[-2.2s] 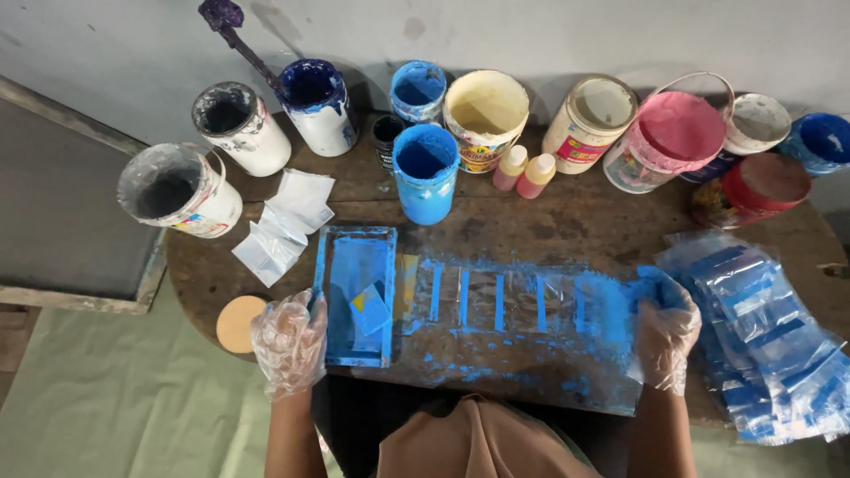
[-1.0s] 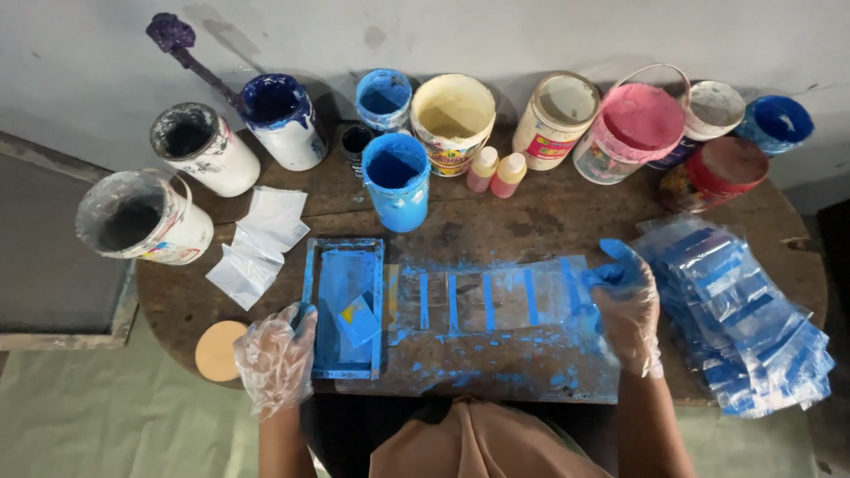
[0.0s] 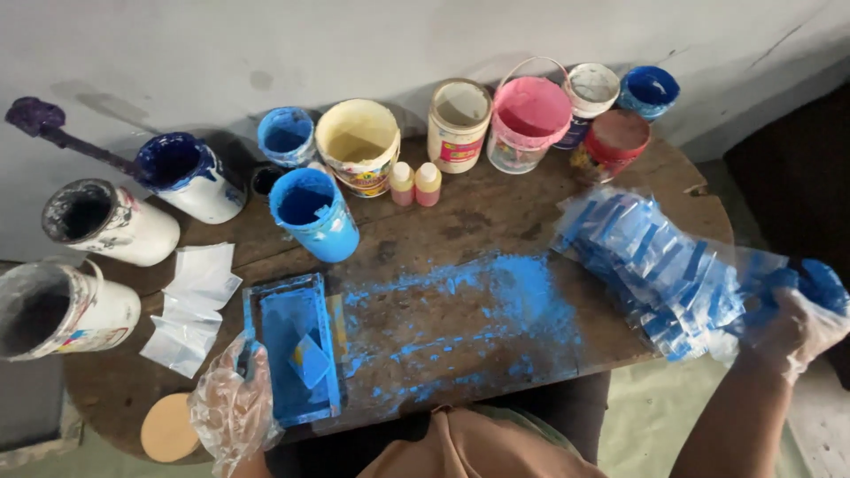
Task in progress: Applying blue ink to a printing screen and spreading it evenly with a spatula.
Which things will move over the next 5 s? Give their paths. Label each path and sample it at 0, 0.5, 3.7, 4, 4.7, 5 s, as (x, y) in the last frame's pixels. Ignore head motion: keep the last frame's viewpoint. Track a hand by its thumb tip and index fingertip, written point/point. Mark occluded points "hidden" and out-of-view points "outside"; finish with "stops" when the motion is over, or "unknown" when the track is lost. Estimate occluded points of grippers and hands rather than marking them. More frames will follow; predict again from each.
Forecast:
clear plastic strip with blue stripes: (671, 263) (651, 267) hidden hidden hidden hidden
small blue and yellow squeegee card: (309, 361) (309, 361) (309, 361) (309, 361) (299, 249) (327, 221)
tall blue ink cup: (313, 214) (313, 214) (313, 214) (338, 197) (369, 244) (372, 245)
blue ink-covered spatula: (324, 214) (324, 214) hidden (356, 190) (386, 242) (392, 243)
left hand: (257, 346)/(242, 339) (270, 340)/(256, 332) (272, 326)/(295, 310) (252, 327)/(257, 331) (268, 280)/(271, 264) (307, 246)/(297, 237)
right hand: (782, 277)/(801, 263) (754, 315)/(774, 302) (361, 224)/(360, 205) (377, 187)/(375, 183) (401, 266)/(407, 237) (395, 264)/(392, 236)

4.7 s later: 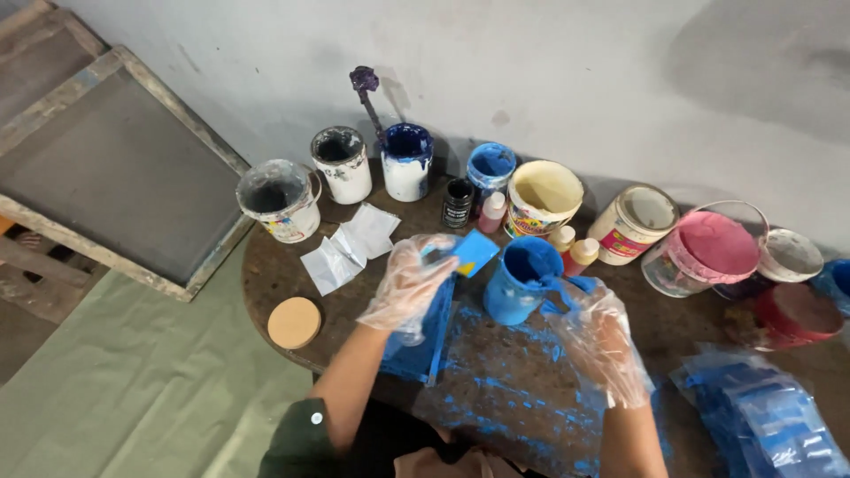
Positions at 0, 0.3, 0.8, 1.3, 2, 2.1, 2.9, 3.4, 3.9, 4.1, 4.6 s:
small blue and yellow squeegee card: (473, 252) (514, 243) (527, 243) (524, 242) (520, 245) (520, 246) (494, 250) (466, 241) (485, 232) (498, 231) (510, 246)
left hand: (445, 261)/(456, 250) (496, 252)/(494, 241) (508, 248)/(508, 240) (507, 249)/(506, 241) (506, 252)/(507, 241) (504, 252)/(505, 241) (476, 255)/(482, 244) (443, 268)/(448, 250) (480, 256)/(470, 239) (499, 244)/(486, 232) (498, 261)/(497, 251)
right hand: (544, 312)/(562, 292) (537, 308)/(548, 284) stops

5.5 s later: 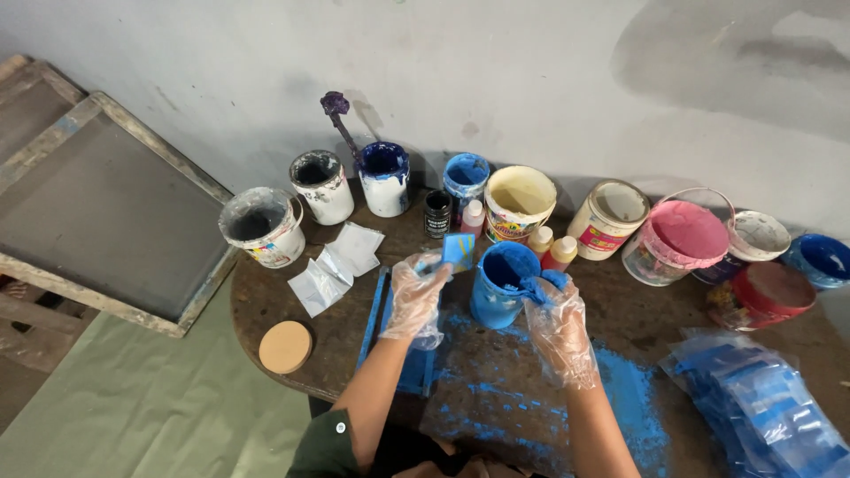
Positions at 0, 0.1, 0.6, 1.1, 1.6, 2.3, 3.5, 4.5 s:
small blue and yellow squeegee card: (458, 251) (457, 248) (483, 247) (478, 250) (440, 273) (409, 279) stops
blue ink-covered spatula: (531, 285) (531, 285) (530, 286) (531, 286) (531, 285) (532, 284) (531, 283) (581, 312)
left hand: (450, 262)/(440, 258) (452, 256)/(443, 254) (477, 264)/(476, 251) (471, 275)/(471, 262) (425, 287)/(430, 279) (399, 275)/(395, 274) (433, 300)/(429, 276) (518, 295)/(501, 282)
right hand: (521, 298)/(525, 282) (520, 297)/(524, 281) (523, 299)/(527, 282) (522, 298)/(525, 282) (520, 294)/(524, 280) (521, 294)/(525, 281) (524, 299)/(528, 278) (603, 321)/(606, 310)

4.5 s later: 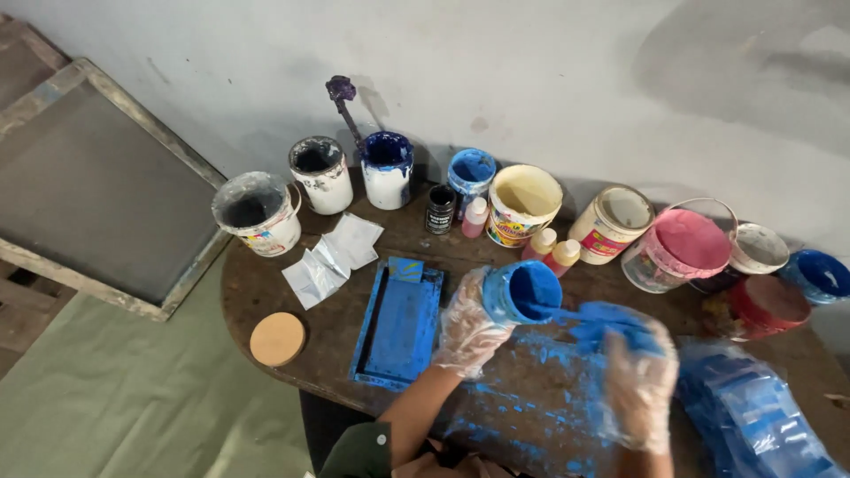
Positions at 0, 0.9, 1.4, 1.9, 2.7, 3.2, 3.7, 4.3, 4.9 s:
blue ink-covered spatula: (584, 317) (620, 308) (615, 313) (625, 310) (612, 295) (614, 320) (617, 310) (609, 344) (587, 334)
left hand: (520, 297)/(503, 283) (519, 304)/(496, 266) (521, 307)/(506, 282) (521, 308)/(504, 279) (512, 310)/(508, 279) (513, 316)/(507, 274) (513, 315)/(501, 270) (513, 311)/(503, 280) (514, 315)/(501, 277)
right hand: (606, 328)/(609, 317) (653, 326)/(637, 325) (631, 327)/(633, 312) (664, 324)/(666, 313) (638, 303)/(647, 288) (636, 343)/(648, 317) (631, 323)/(625, 306) (630, 352)/(635, 348) (602, 346)/(609, 335)

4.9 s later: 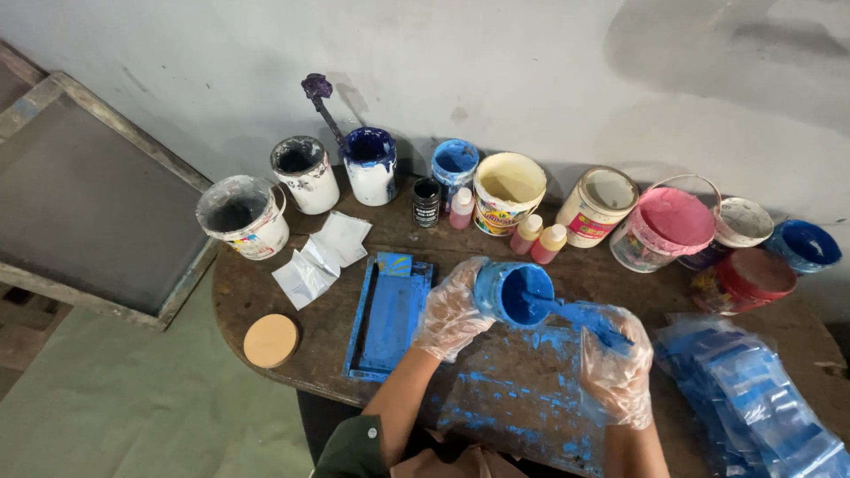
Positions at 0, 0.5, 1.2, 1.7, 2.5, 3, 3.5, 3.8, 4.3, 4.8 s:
tall blue ink cup: (513, 293) (508, 299) (501, 304) (500, 300) (495, 308) stops
blue ink-covered spatula: (575, 315) (566, 323) (529, 318) (513, 318) (511, 327) (523, 333) (528, 342) (506, 340) (517, 336) (525, 336)
left hand: (502, 300)/(487, 263) (492, 297)/(485, 267) (488, 298)/(485, 279) (487, 292)/(479, 285) (487, 321)/(484, 268) (488, 320)/(483, 270) (481, 307)/(482, 268) (491, 322)/(484, 267) (481, 304)/(483, 273) (476, 297)/(482, 271)
right hand: (591, 325)/(597, 314) (580, 331)/(577, 325) (528, 324)/(523, 314) (507, 333)/(510, 312) (515, 346)/(506, 323) (543, 343)/(519, 325) (546, 355)/(521, 339) (517, 360)/(511, 332) (529, 343)/(509, 325) (543, 350)/(521, 332)

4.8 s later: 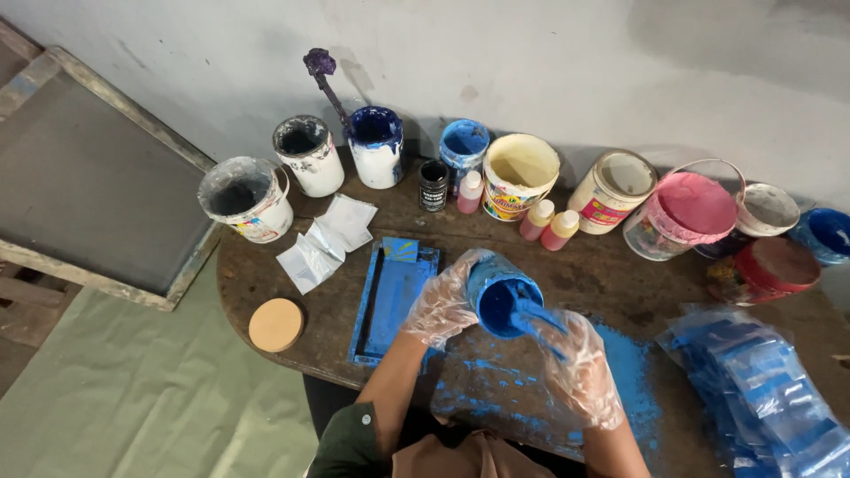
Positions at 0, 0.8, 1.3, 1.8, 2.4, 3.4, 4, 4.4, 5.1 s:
blue ink-covered spatula: (535, 327) (516, 335) (525, 343) (554, 341) (559, 328) (524, 333) (522, 344) (546, 324) (566, 346)
left hand: (486, 286)/(493, 260) (493, 305)/(491, 258) (489, 298)/(490, 257) (499, 304)/(490, 258) (497, 302)/(490, 257) (488, 292)/(489, 259) (492, 299)/(489, 258) (491, 302)/(483, 255) (493, 308)/(487, 259)
right hand: (553, 341)/(531, 323) (527, 350)/(521, 329) (539, 349)/(522, 335) (572, 355)/(575, 343) (580, 342)/(583, 338) (527, 342)/(527, 331) (518, 353)/(510, 338) (559, 337)/(560, 325) (569, 356)/(565, 343)

